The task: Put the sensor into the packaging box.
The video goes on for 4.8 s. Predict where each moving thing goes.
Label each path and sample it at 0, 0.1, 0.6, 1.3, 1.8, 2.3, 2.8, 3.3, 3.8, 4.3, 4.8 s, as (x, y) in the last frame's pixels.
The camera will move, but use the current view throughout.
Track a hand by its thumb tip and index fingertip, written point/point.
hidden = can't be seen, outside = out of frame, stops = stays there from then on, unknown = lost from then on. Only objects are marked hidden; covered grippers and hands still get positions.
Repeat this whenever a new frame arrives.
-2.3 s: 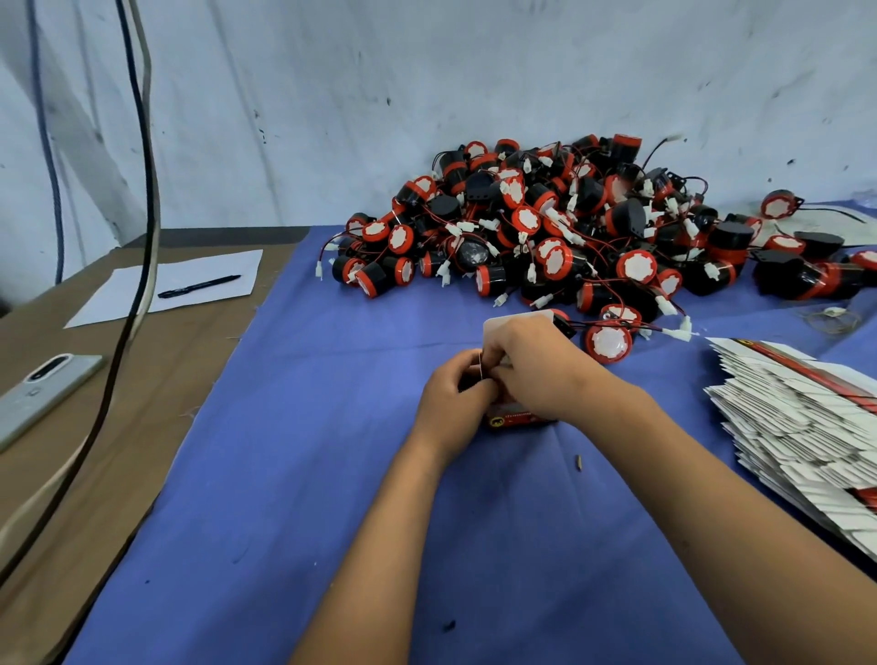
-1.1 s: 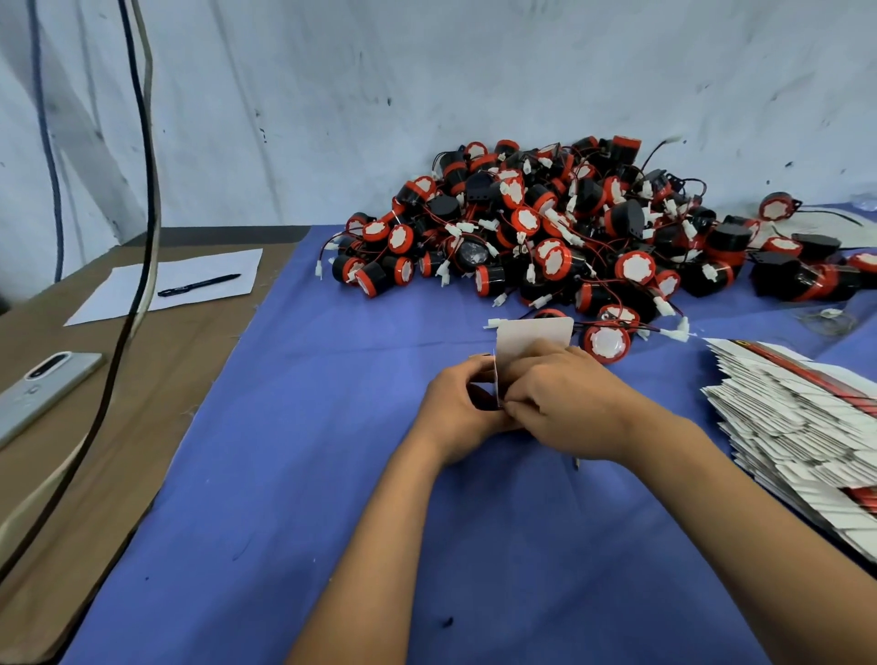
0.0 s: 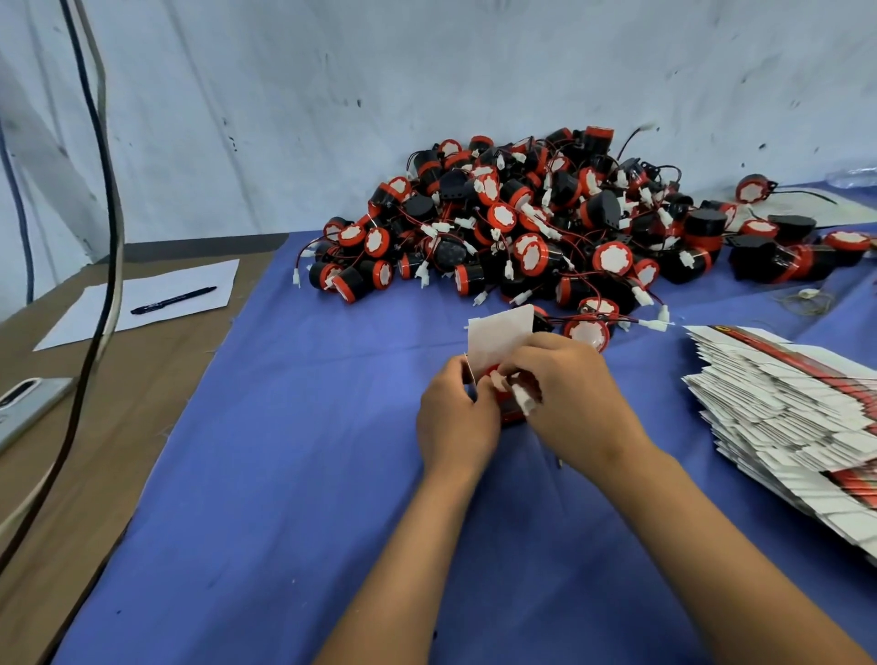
red and white packaging box: (504, 384) (507, 384) (500, 366) (508, 404) (522, 401) (521, 406) (518, 410) (514, 394) (529, 385) (552, 393) (527, 403)
red and black wired sensor: (506, 385) (508, 382) hidden hidden hidden hidden hidden hidden hidden (554, 386) hidden
left hand: (484, 376)/(489, 376) (489, 377)/(490, 373) (492, 385)/(493, 375) (500, 393)/(498, 373) (505, 382)/(503, 368) (503, 386)/(501, 380) (501, 382)/(505, 373) (495, 405)/(505, 365) (509, 360)/(507, 373) (529, 380)/(522, 369) (478, 406)/(511, 387)
right hand: (518, 375)/(504, 376) (526, 365)/(523, 366) (507, 362)/(500, 366) (492, 364)/(483, 369) (489, 370)/(484, 376) (479, 365)/(483, 370) (493, 365)/(491, 379) (481, 385)/(510, 409) (522, 405)/(518, 407) (607, 329)/(593, 349) (576, 402)/(530, 383)

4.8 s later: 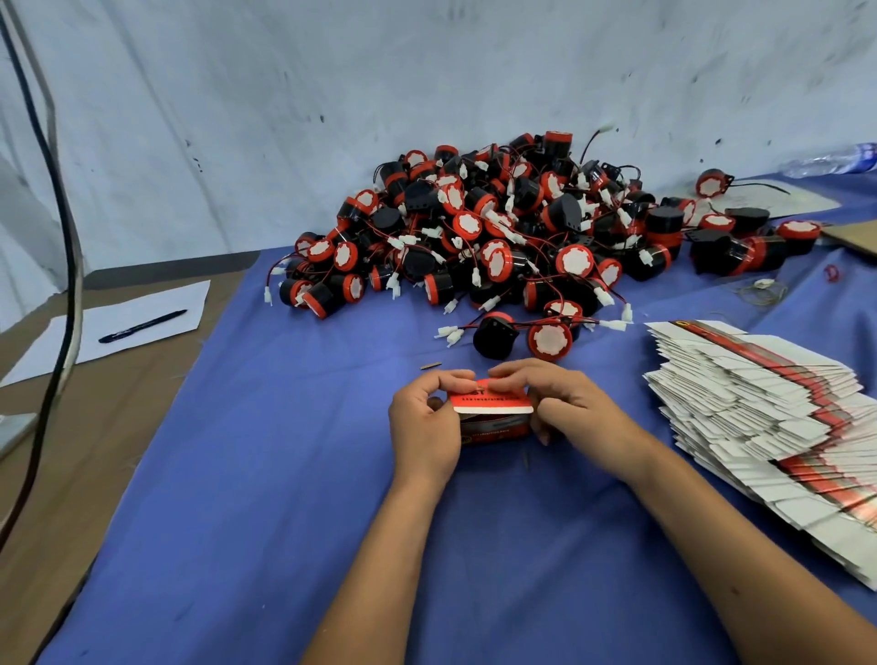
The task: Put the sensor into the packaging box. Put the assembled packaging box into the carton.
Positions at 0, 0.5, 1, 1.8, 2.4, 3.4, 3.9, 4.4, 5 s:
red and white packaging box: (492, 410) (490, 408) (485, 412) (489, 406) (491, 403) (495, 396) outside hidden hidden
left hand: (446, 415)/(476, 395) (486, 426)/(481, 408) (487, 434)/(469, 368) (479, 420)/(479, 400) (486, 431)/(483, 373) (488, 416)/(483, 413) outside unknown
right hand: (538, 406)/(494, 390) (490, 427)/(495, 400) (502, 382)/(472, 370) (510, 399)/(510, 394) (529, 393)/(521, 388) (529, 424)/(517, 414) outside unknown

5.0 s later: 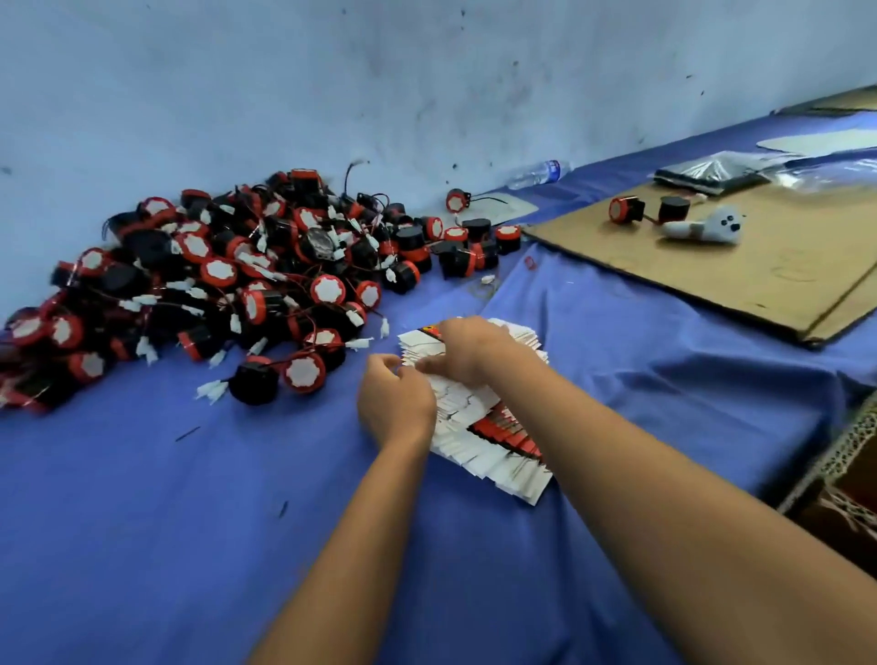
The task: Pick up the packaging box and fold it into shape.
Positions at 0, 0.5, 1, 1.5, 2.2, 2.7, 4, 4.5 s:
red and white packaging box: (428, 343) (300, 358) (209, 433) (347, 393) (195, 415) (182, 456) (163, 438) (154, 442)
stack of flat box blanks: (482, 411) (476, 383) (388, 410) (451, 401) (341, 430) stops
left hand: (397, 375)/(401, 365) (299, 385)/(319, 364) (186, 472)/(185, 461) (310, 432)/(322, 403) (198, 448)/(179, 421) (157, 450)/(158, 463) (106, 419)/(146, 395) (68, 425)/(135, 377)
right hand: (414, 363)/(447, 351) (319, 373)/(314, 385) (183, 458)/(220, 407) (316, 404)/(400, 372) (196, 452)/(227, 390) (151, 459)/(187, 470) (161, 477)/(173, 453) (141, 447)/(166, 437)

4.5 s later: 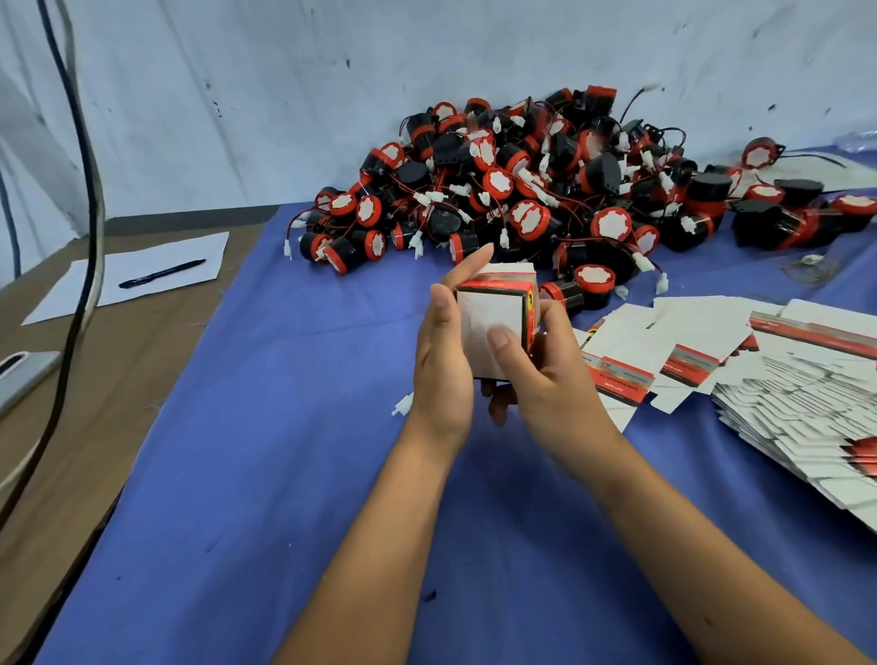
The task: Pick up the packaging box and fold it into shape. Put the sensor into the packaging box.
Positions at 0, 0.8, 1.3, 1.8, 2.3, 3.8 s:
red and white packaging box: (497, 322) (492, 320) (397, 295) (462, 330) (476, 331) (467, 335)
red and black wired sensor: hidden hidden (478, 314) (614, 283) (553, 279) hidden
left hand: (447, 282)/(489, 257) (490, 296)/(484, 285) (351, 297)/(372, 306) (424, 321)/(431, 327) (539, 333)/(519, 266) (455, 344)/(471, 327)
right hand: (493, 323)/(499, 321) (476, 371)/(480, 346) (486, 347)/(467, 293) (595, 284)/(616, 264) (544, 225)/(551, 264) (478, 349)/(463, 346)

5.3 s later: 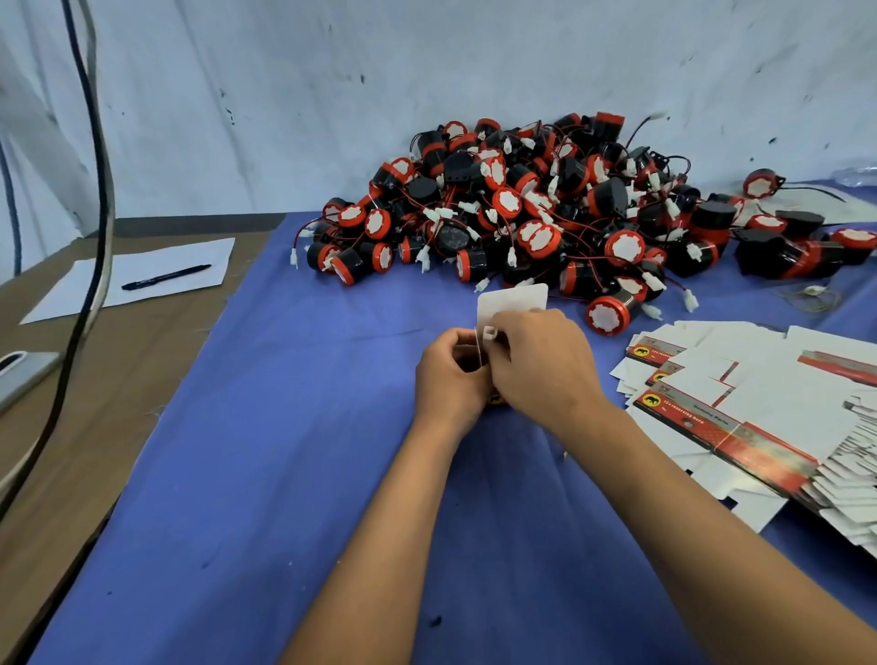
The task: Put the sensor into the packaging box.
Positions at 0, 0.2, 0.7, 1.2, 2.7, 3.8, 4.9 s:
red and white packaging box: (500, 350) (501, 350) (511, 370) (508, 370) (505, 352) (522, 354) (508, 382)
left hand: (492, 357)/(490, 350) (483, 357)/(487, 362) (506, 358)/(492, 352) (486, 335)/(484, 327) (511, 354)/(498, 341) (519, 391)/(508, 338) (501, 375)/(498, 345)
right hand: (500, 334)/(500, 351) (480, 331)/(493, 349) (495, 337)/(486, 356) (506, 339)/(485, 348) (509, 335)/(508, 361) (508, 354)/(492, 358) (536, 363)/(512, 347)

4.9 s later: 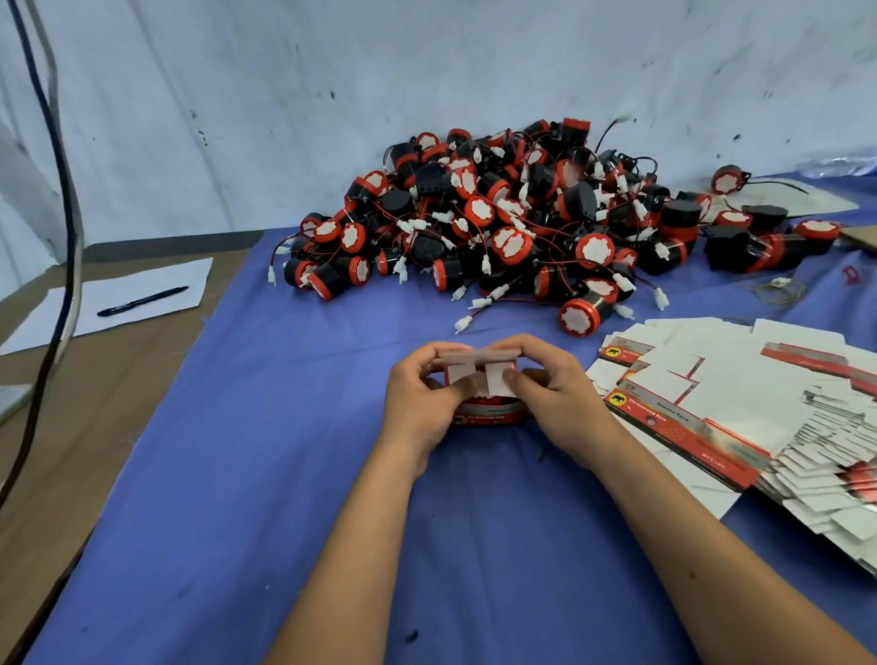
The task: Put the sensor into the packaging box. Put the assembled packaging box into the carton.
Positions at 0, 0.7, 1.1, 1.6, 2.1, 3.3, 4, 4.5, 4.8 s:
left hand: (476, 383)/(471, 354) (488, 404)/(482, 368) (480, 415)/(469, 360) (481, 418)/(469, 358) (489, 413)/(464, 352) (469, 398)/(491, 369) (456, 395)/(456, 370) (472, 403)/(461, 372) (472, 401)/(455, 392)
right hand: (508, 370)/(484, 355) (475, 408)/(482, 384) (476, 402)/(466, 364) (477, 382)/(474, 359) (474, 391)/(475, 369) (498, 381)/(499, 385) (495, 390)/(481, 386) (493, 394)/(486, 394) (494, 422)/(482, 387)

